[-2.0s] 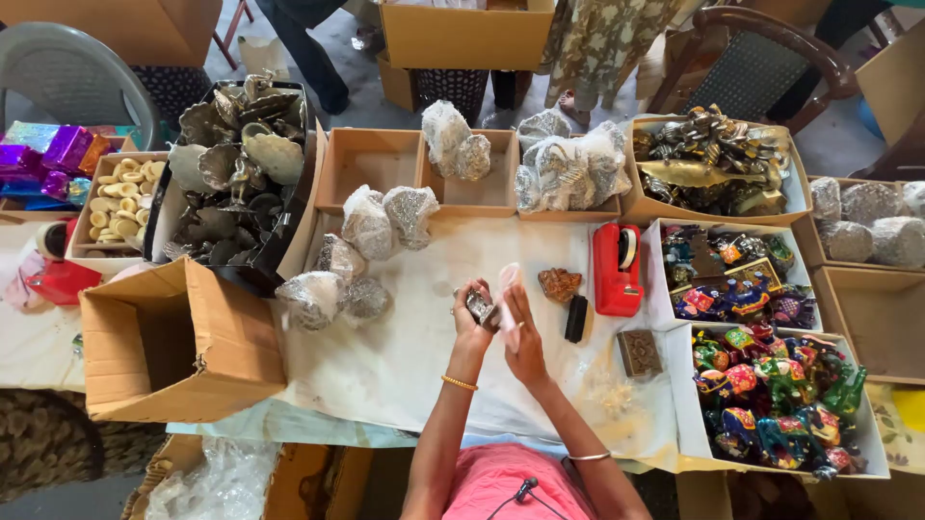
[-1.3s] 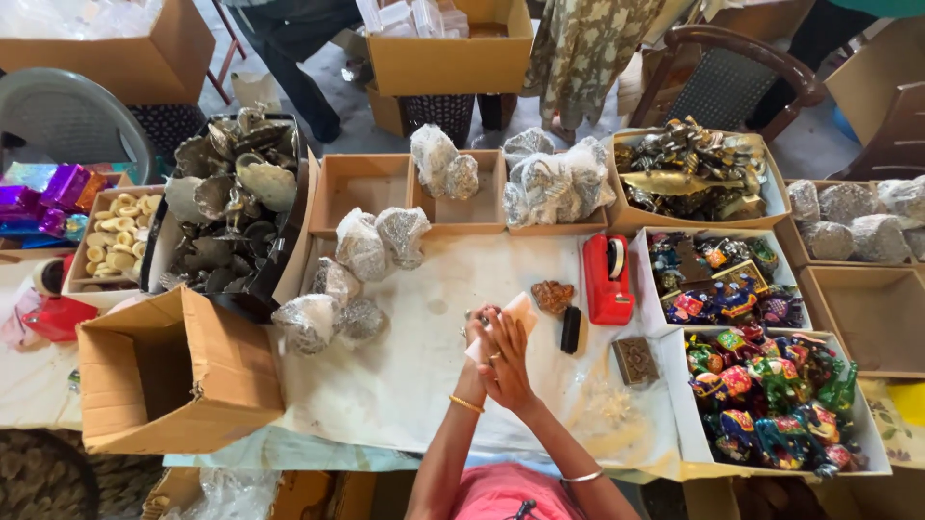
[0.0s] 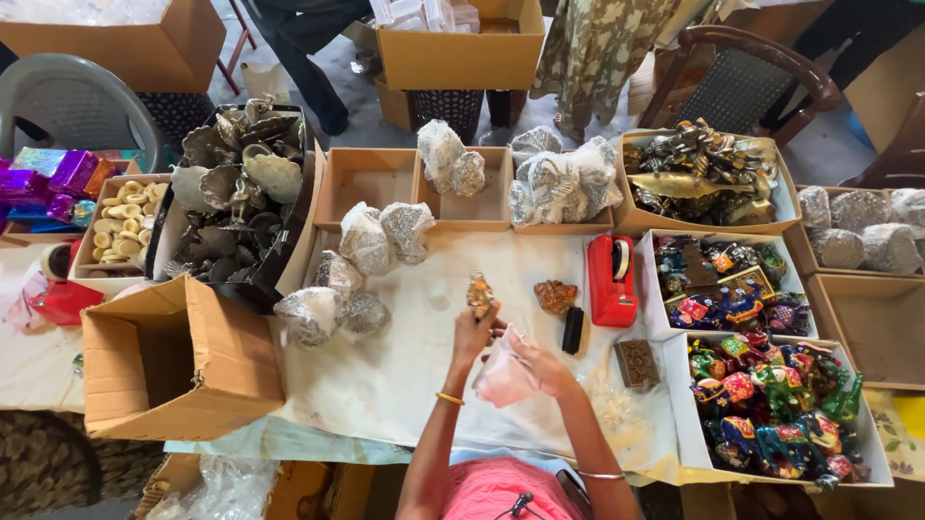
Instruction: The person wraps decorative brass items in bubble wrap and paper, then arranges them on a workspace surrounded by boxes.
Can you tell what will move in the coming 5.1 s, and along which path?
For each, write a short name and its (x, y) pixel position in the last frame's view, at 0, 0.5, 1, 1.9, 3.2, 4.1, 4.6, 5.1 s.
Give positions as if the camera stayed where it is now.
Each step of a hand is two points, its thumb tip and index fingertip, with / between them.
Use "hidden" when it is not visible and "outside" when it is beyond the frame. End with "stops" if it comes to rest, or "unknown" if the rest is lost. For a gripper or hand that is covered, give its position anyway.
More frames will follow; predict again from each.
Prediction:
small shiny metal figurine: (480, 299) (498, 325) (517, 351) (524, 353) (519, 368) (510, 347) (510, 316) (510, 331)
pale pink cloth: (506, 373) (504, 320) (532, 310) (541, 304) (541, 332) (526, 314) (577, 320) (518, 314)
left hand: (498, 302)/(500, 319) (515, 352)/(521, 328) (531, 359)/(532, 345) (530, 374)/(527, 369) (525, 386)/(519, 395) (517, 354)/(511, 359) (509, 338)/(498, 340) (509, 335)/(503, 338)
right hand: (515, 337)/(500, 336) (498, 331)/(490, 305) (533, 306)/(539, 296) (538, 316)/(539, 307) (544, 324)/(541, 344) (525, 295)/(542, 285) (520, 313)/(520, 298) (516, 303)/(521, 298)

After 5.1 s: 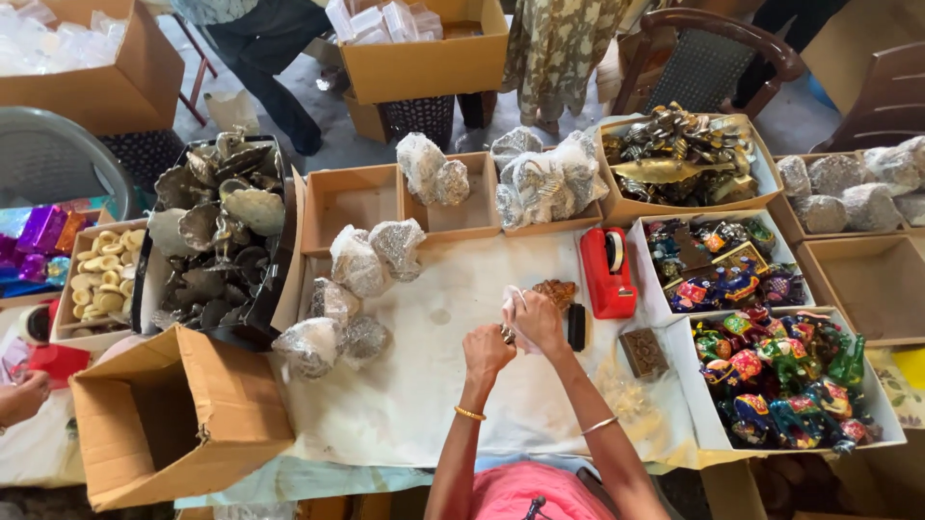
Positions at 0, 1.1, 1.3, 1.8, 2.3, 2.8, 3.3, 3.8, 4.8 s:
small shiny metal figurine: (509, 332) (504, 338) (499, 324) (485, 334) (472, 311) (499, 307) (527, 346) (498, 327) (522, 377)
pale pink cloth: (515, 315) (520, 328) (523, 326) (527, 313) (479, 331) (502, 307) (519, 311) (565, 305) (532, 348)
left hand: (508, 337)/(502, 340) (493, 342)/(491, 335) (506, 347)/(480, 287) (457, 308)/(483, 296) (453, 312)/(495, 290) (477, 320)/(489, 292) (517, 334)/(534, 334) (520, 335)/(515, 324) (518, 400)/(536, 397)
right hand: (511, 305)/(515, 299) (514, 298)/(520, 315) (522, 294)/(521, 314) (532, 298)/(535, 294) (478, 332)/(487, 305) (496, 319)/(501, 312) (511, 313)/(519, 307) (565, 302)/(566, 315) (523, 377)/(497, 334)

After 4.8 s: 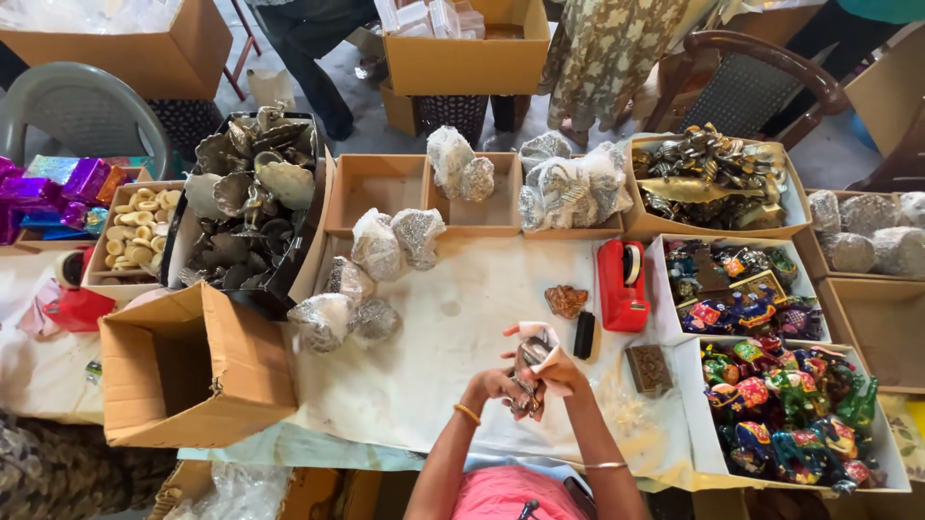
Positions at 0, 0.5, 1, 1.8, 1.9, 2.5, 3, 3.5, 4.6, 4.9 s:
small shiny metal figurine: (528, 376) (513, 346) (526, 355) (529, 373) (532, 372) (517, 337) (514, 339) (502, 327) (474, 310) (481, 302)
pale pink cloth: (542, 348) (551, 325) (541, 341) (551, 342) (551, 341) (527, 318) (521, 307) (538, 315) (532, 312) (497, 329)
left hand: (521, 399)/(539, 398) (514, 360)/(524, 343) (528, 361)/(522, 355) (548, 385)/(545, 381) (550, 384)/(548, 379) (523, 360)/(504, 332) (515, 330)/(515, 314) (483, 308)/(494, 311) (442, 302)/(479, 294) (454, 311)/(494, 302)
right hand: (529, 375)/(509, 330) (524, 318)/(572, 297) (547, 304)/(545, 329) (538, 321)/(537, 321) (540, 319)/(540, 316) (522, 319)/(515, 322) (537, 317)/(520, 316) (533, 323)/(529, 326) (552, 327)/(537, 320) (503, 343)/(518, 307)

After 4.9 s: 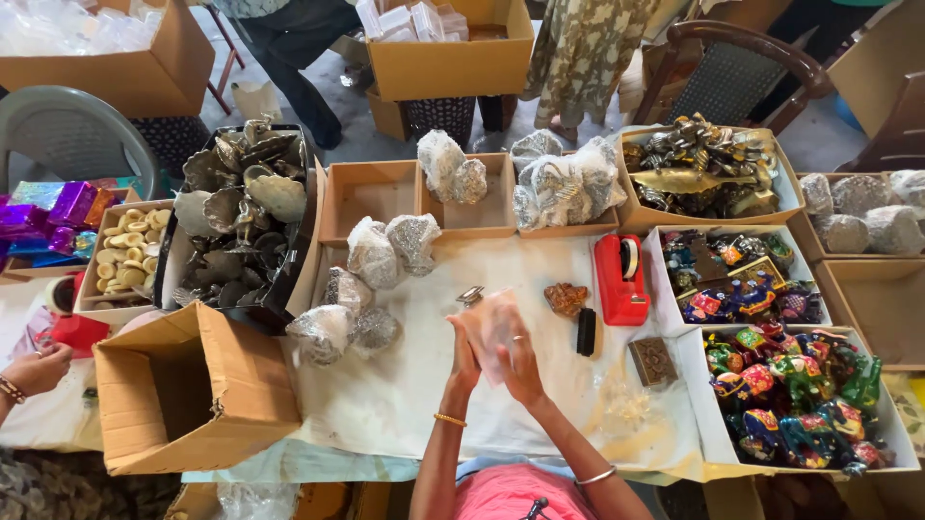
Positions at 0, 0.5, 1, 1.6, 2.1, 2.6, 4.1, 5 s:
small shiny metal figurine: (474, 306) (507, 325) (491, 344) (508, 359) (485, 330) (481, 368) (542, 321) (560, 335)
pale pink cloth: (491, 332) (521, 336) (516, 342) (525, 388) (515, 376) (511, 368) (532, 332) (549, 351)
left hand: (447, 317)/(487, 304) (503, 318)/(501, 298) (482, 316)/(478, 316) (505, 326)/(504, 321) (503, 321)/(487, 312) (477, 346)/(478, 366) (515, 332)/(485, 309) (510, 336)/(513, 321)
right hand: (497, 346)/(510, 308) (512, 334)/(523, 318) (520, 331)/(515, 328) (519, 332)/(495, 332) (502, 345)/(500, 346) (491, 369)/(503, 354) (512, 342)/(518, 357) (534, 337)/(545, 328)

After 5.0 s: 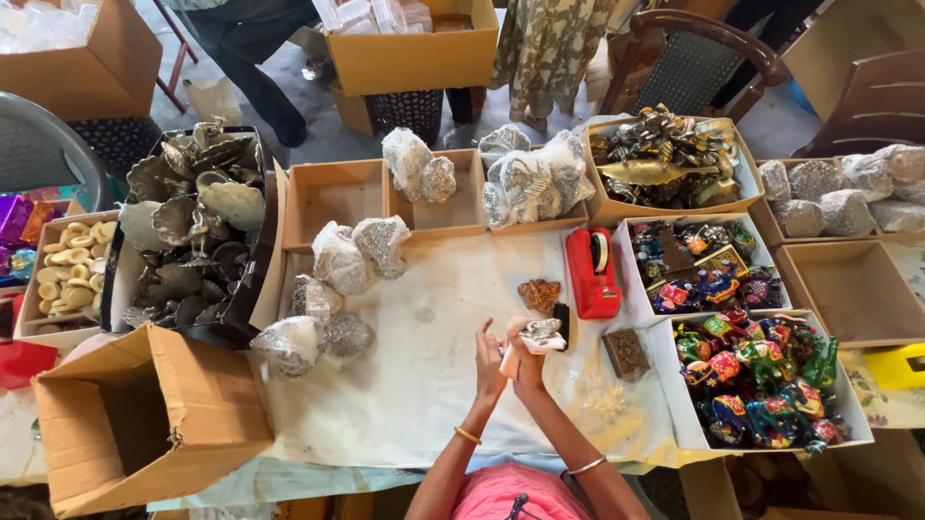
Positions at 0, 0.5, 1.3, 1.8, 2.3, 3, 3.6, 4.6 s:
small shiny metal figurine: (539, 331) (545, 334) (541, 339) (517, 324) (541, 334) (526, 355) (514, 356) (461, 325)
pale pink cloth: (529, 347) (533, 350) (535, 352) (513, 340) (559, 345) (554, 350) (545, 339) (556, 355)
left hand: (490, 333)/(492, 318) (497, 335)/(489, 317) (498, 341)/(490, 320) (476, 334)/(487, 326) (511, 341)/(515, 329) (517, 364)/(517, 374) (478, 347)/(486, 339) (474, 337)/(443, 336)
right hand: (513, 334)/(524, 324) (512, 332)/(521, 332) (515, 331)/(517, 336) (505, 341)/(518, 306) (578, 316)/(561, 313) (564, 334)/(538, 329) (529, 321)/(533, 330) (542, 361)/(547, 345)

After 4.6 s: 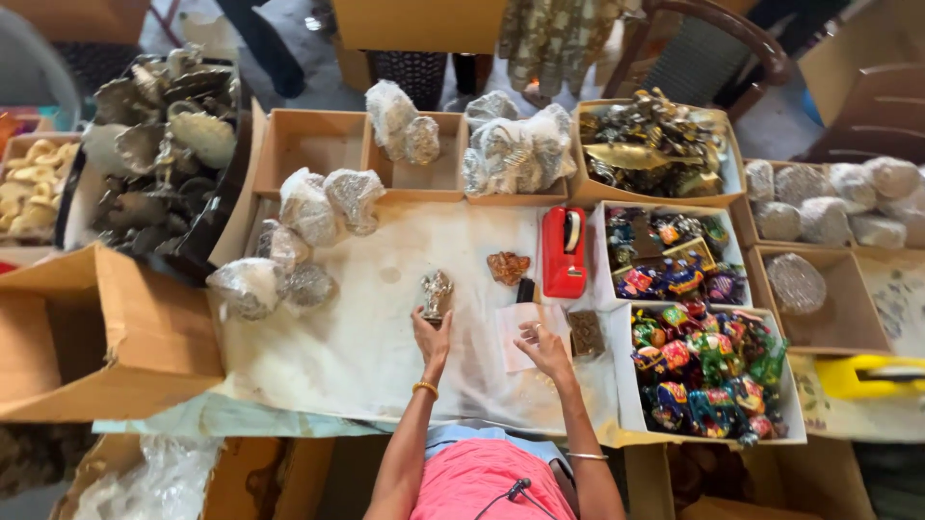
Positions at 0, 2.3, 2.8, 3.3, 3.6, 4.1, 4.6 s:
small shiny metal figurine: (435, 295) (353, 273) stops
clear bubble wrap sheet: hidden hidden hidden (66, 483) (137, 389) (303, 282) (381, 272)
left hand: (450, 310)/(420, 305) (213, 423)/(197, 426) (214, 408)/(183, 414) (106, 463)/(105, 465) (206, 409)/(204, 399) (214, 354)/(200, 338) (332, 274)/(336, 264)

